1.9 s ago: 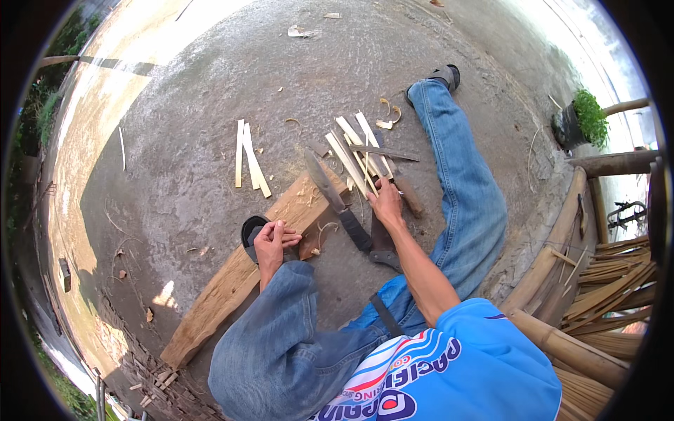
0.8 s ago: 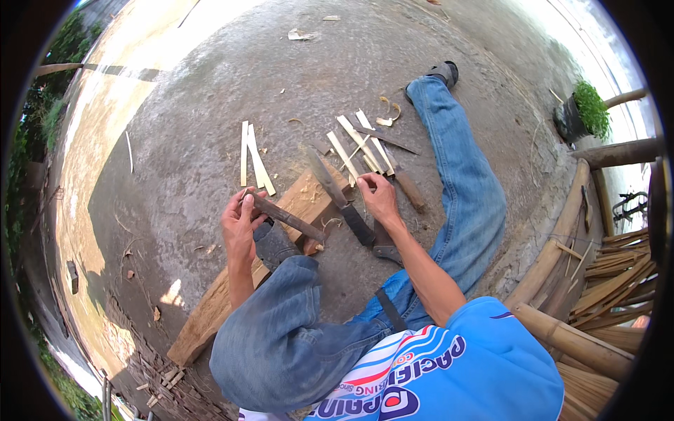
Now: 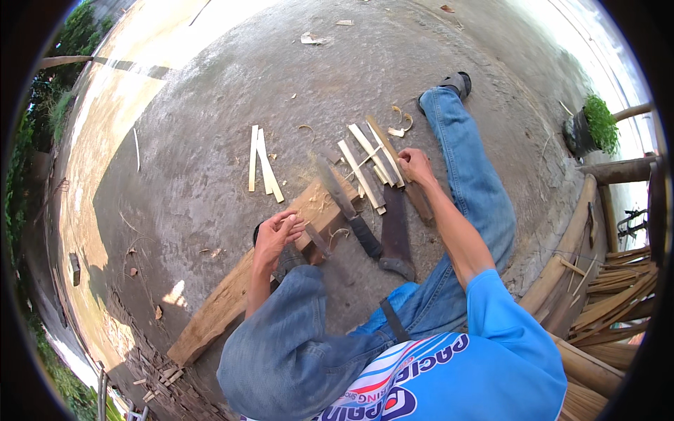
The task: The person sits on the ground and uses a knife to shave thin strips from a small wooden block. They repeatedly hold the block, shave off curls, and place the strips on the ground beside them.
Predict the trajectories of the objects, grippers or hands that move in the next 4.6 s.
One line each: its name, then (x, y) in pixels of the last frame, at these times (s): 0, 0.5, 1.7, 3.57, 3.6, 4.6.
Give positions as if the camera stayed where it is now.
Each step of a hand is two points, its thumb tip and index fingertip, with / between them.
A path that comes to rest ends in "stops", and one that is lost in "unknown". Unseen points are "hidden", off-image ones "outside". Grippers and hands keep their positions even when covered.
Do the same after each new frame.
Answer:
black-handled knife: (345, 206) (345, 206) (346, 205) (312, 243) (309, 239) (330, 221)
narrow brown bamboo strip: (388, 145) (304, 235) (268, 218) (274, 230) (274, 229) (272, 208)
left hand: (293, 215)/(296, 212) (284, 201)/(284, 197) (249, 217)/(250, 218) (261, 223)/(262, 222) (261, 223)/(262, 222) (254, 199)/(254, 197)
right hand: (398, 160)/(399, 157) (322, 244)/(319, 243) (353, 238)/(367, 213) (328, 263)/(337, 253) (328, 264)/(337, 253) (332, 248)/(341, 246)

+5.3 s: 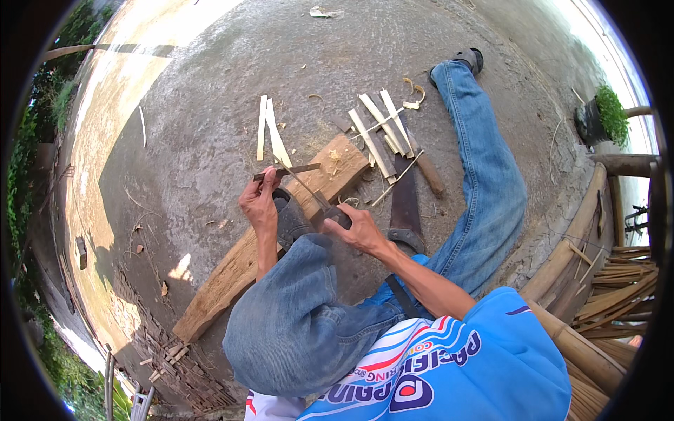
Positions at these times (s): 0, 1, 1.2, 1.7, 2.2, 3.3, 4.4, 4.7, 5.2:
black-handled knife: (316, 197) (312, 160) (326, 158) (381, 152) (357, 171) (331, 201) (338, 202) (312, 198) (339, 194)
narrow brown bamboo strip: (286, 172) (309, 199) (311, 200) (308, 197) (291, 172) (290, 173) (289, 172) (289, 173) (283, 164)
left hand: (271, 171)/(271, 167) (292, 168)/(300, 167) (293, 172)/(303, 172) (270, 174)/(285, 174) (270, 166)/(276, 160) (267, 170)/(276, 165) (267, 170)/(259, 161) (270, 171)/(260, 163) (280, 157)/(269, 150)
right hand: (327, 223)/(335, 217) (312, 197)/(319, 182) (320, 197)/(326, 185) (357, 176)/(364, 173) (349, 208)/(360, 194) (335, 213)/(347, 222) (343, 215)/(351, 226) (322, 224)/(333, 226) (342, 213)/(353, 223)

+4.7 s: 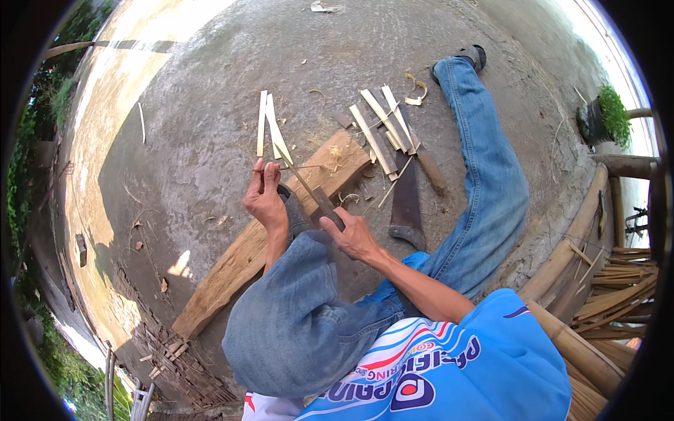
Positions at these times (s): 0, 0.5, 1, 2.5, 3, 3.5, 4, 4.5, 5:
black-handled knife: (313, 194) (340, 190) (345, 170) (330, 183) (325, 194) (328, 186) (328, 183) (327, 186) (331, 174)
narrow brown bamboo strip: (290, 168) (284, 159) (291, 142) (310, 177) (310, 172) (311, 168) (309, 168) (311, 167) (310, 173)
left hand: (270, 167)/(261, 158) (280, 153)/(270, 145) (296, 163)/(300, 160) (304, 204)/(309, 213) (306, 196)/(311, 190) (304, 192)/(310, 184) (301, 196)/(307, 189) stops
right hand: (323, 220)/(334, 223) (343, 209)/(354, 220) (351, 198)/(362, 194) (364, 198)/(374, 186) (357, 209)/(364, 198) (355, 203)/(363, 194) (355, 202)/(360, 192) (356, 206)/(359, 193) (357, 195)/(363, 187)

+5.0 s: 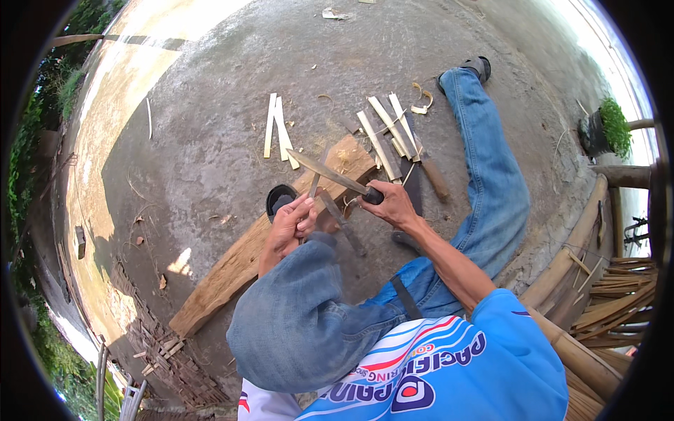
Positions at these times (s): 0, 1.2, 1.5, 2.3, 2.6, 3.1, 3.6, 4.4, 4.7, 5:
black-handled knife: (337, 178) (345, 165) (329, 193) (329, 190) (344, 193) (343, 191) (345, 189) (326, 200) stops
narrow brown bamboo strip: (317, 176) (303, 172) (295, 159) (295, 160) (295, 161) (282, 154) (297, 177) (292, 179) stops
left hand: (310, 200)/(318, 191) (261, 148)/(265, 144) (266, 155)/(269, 151) (265, 159)/(266, 155) (263, 158)/(266, 154) (266, 155)/(269, 154) (261, 181)/(265, 169) (275, 182)/(268, 161) stops
right hand: (363, 199)/(368, 192) (336, 198)/(347, 194) (328, 210)/(339, 214) (333, 207)/(340, 215) (345, 207)/(352, 217) (349, 202)/(352, 215) (354, 201)/(347, 215) (333, 219)/(340, 224) (331, 222)/(339, 221) (337, 221)/(347, 218)

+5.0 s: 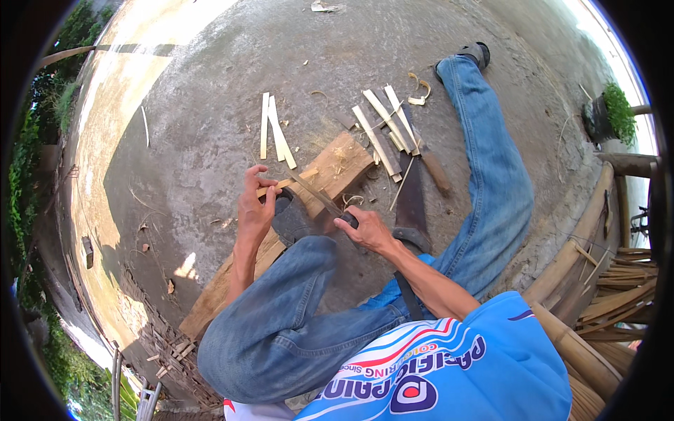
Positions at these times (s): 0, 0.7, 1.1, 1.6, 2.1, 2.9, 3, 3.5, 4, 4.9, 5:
black-handled knife: (323, 200) (332, 201) (331, 199) (354, 184) (313, 131) (314, 193) (326, 194) (327, 190) (343, 185) (345, 194) (345, 194)
narrow brown bamboo strip: (288, 182) (288, 180) (289, 179) (291, 175) (323, 172) (296, 167) (296, 167) (296, 167) (278, 150) (335, 194) (336, 194)
left hand: (271, 187)/(265, 168) (273, 182)/(267, 165) (273, 180)/(268, 168) (267, 189)/(260, 178) (293, 176)/(284, 157) (263, 166)/(270, 181) (264, 165)/(270, 179) (265, 166)/(272, 179) (237, 175)/(248, 178) (315, 225)/(320, 227) (316, 226)/(321, 227)
right hand: (337, 221)/(347, 217) (342, 221)/(353, 223) (344, 222)/(355, 224) (347, 199)/(349, 209) (322, 174)/(330, 161) (324, 217)/(335, 217) (326, 212)/(336, 217) (336, 212)/(346, 215) (350, 203)/(363, 197) (342, 184)/(337, 191) (342, 184)/(337, 191)

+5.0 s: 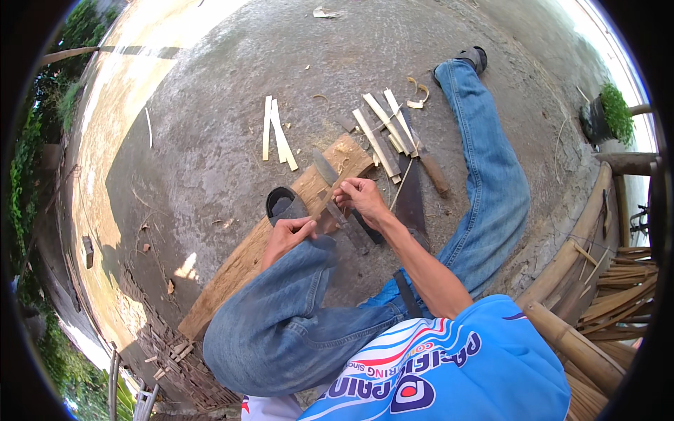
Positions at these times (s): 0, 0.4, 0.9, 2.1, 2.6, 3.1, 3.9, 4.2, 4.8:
black-handled knife: (341, 189) (341, 189) (341, 189) (341, 189) (341, 189) (341, 189) (356, 173) (342, 180) (316, 197)
wide brown bamboo strip: (344, 223) (344, 223) (344, 223) (344, 223) (344, 223) (344, 223) (303, 185) (303, 172) (305, 165)
narrow brown bamboo strip: (334, 191) (333, 186) (276, 129) stops
left hand: (315, 222)/(320, 224) (314, 215)/(313, 207) (278, 167)/(269, 165) (287, 191)/(289, 184) (157, 217)/(157, 192) (269, 148)/(262, 137) (282, 163)/(279, 165) (274, 169)/(272, 167) (277, 174)/(272, 165)
right hand: (340, 181)/(335, 188) (347, 188)/(343, 194) (362, 191)/(358, 197) (401, 148)/(405, 150) (371, 172)/(381, 168) (365, 183)/(378, 173) (354, 194)/(362, 199) (345, 203)/(351, 207) (326, 210)/(333, 215)

